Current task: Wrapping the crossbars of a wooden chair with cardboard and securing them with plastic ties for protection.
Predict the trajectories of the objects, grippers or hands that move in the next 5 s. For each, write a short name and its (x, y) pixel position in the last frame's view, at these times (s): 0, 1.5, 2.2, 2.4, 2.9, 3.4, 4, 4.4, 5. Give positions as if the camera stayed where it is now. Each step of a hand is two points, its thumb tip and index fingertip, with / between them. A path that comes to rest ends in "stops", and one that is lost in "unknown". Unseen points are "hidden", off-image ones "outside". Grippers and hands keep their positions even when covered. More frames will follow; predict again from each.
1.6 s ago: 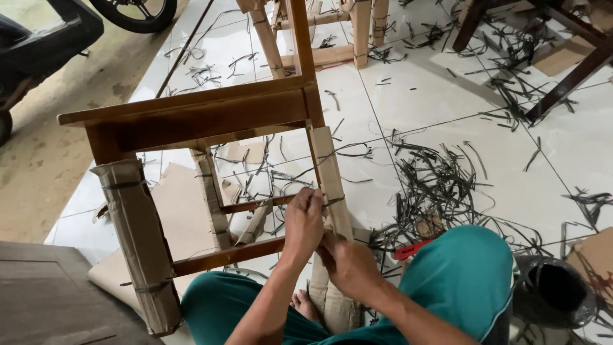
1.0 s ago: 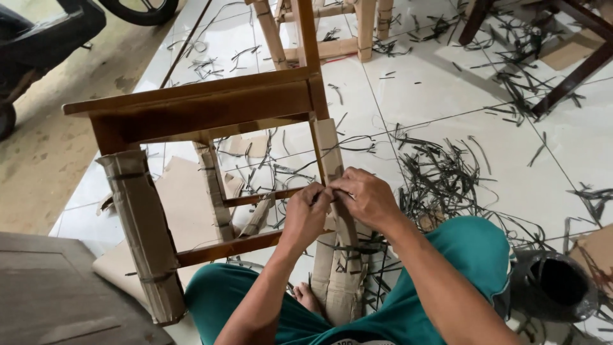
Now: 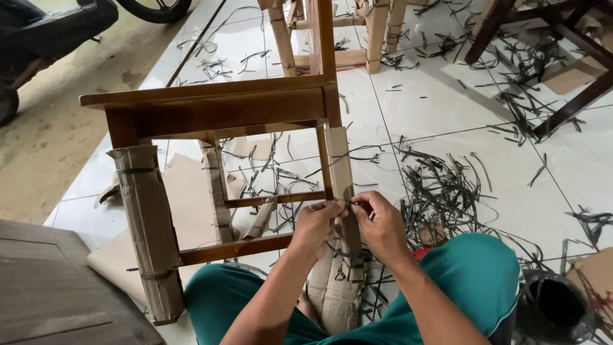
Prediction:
black plastic tie: (348, 203) (350, 198) (337, 196) (341, 202) (343, 199) (338, 201) (337, 200) (342, 201) (343, 201)
left hand: (340, 200)/(343, 209) (331, 208)/(332, 208) (331, 219)/(331, 205) (328, 214)/(329, 210) (320, 206)/(322, 208) (336, 209)/(332, 223) (331, 209)/(333, 208) (328, 208)/(329, 191) (334, 205)/(332, 201)
right hand: (354, 207)/(353, 198) (371, 191)/(367, 202) (350, 192)/(342, 204) (358, 192)/(351, 203) (376, 191)/(368, 202) (342, 216)/(338, 218) (344, 217)/(339, 203) (353, 212)/(347, 203) (341, 215)/(351, 209)

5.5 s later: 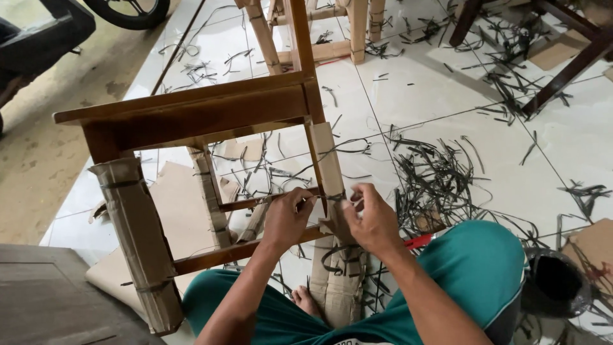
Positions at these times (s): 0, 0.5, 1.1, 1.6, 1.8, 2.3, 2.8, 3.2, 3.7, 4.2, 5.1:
red utility knife: (420, 241) (420, 241) (420, 241) (420, 241) (420, 241) (431, 236) (477, 194) (363, 228) (337, 184) (406, 168) (358, 178)
left hand: (311, 200)/(313, 202) (319, 196)/(317, 206) (323, 190)/(308, 194) (324, 202)/(310, 196) (325, 207)/(312, 198) (313, 213)/(311, 198) (315, 207)/(316, 220) (309, 208)/(310, 220) (311, 212)/(318, 225) (327, 168)/(327, 151) (321, 150)/(319, 154)
right hand: (348, 203)/(353, 198) (345, 197)/(348, 204) (498, 202)/(488, 212) (449, 283)/(442, 290) (420, 259)/(422, 258) (423, 241)/(425, 245) (476, 220)/(480, 202) (380, 239)/(378, 219) (344, 201)/(349, 183) (401, 184)/(410, 175) (355, 187)/(360, 174)

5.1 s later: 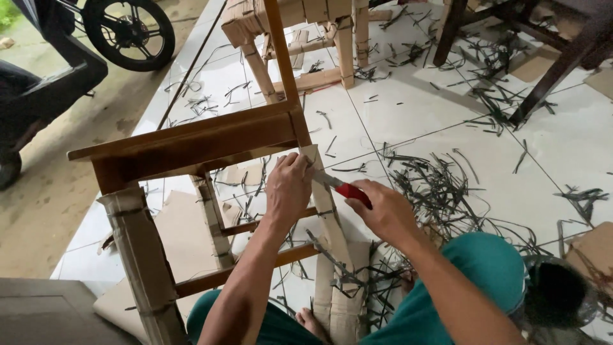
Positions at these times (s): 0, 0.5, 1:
red utility knife: (347, 190) (383, 166) (399, 209)
left hand: (311, 164)/(310, 168) (277, 203)/(262, 198) (257, 228)/(248, 231)
right hand: (346, 198)/(350, 186) (382, 180)/(393, 178) (399, 224)/(410, 218)

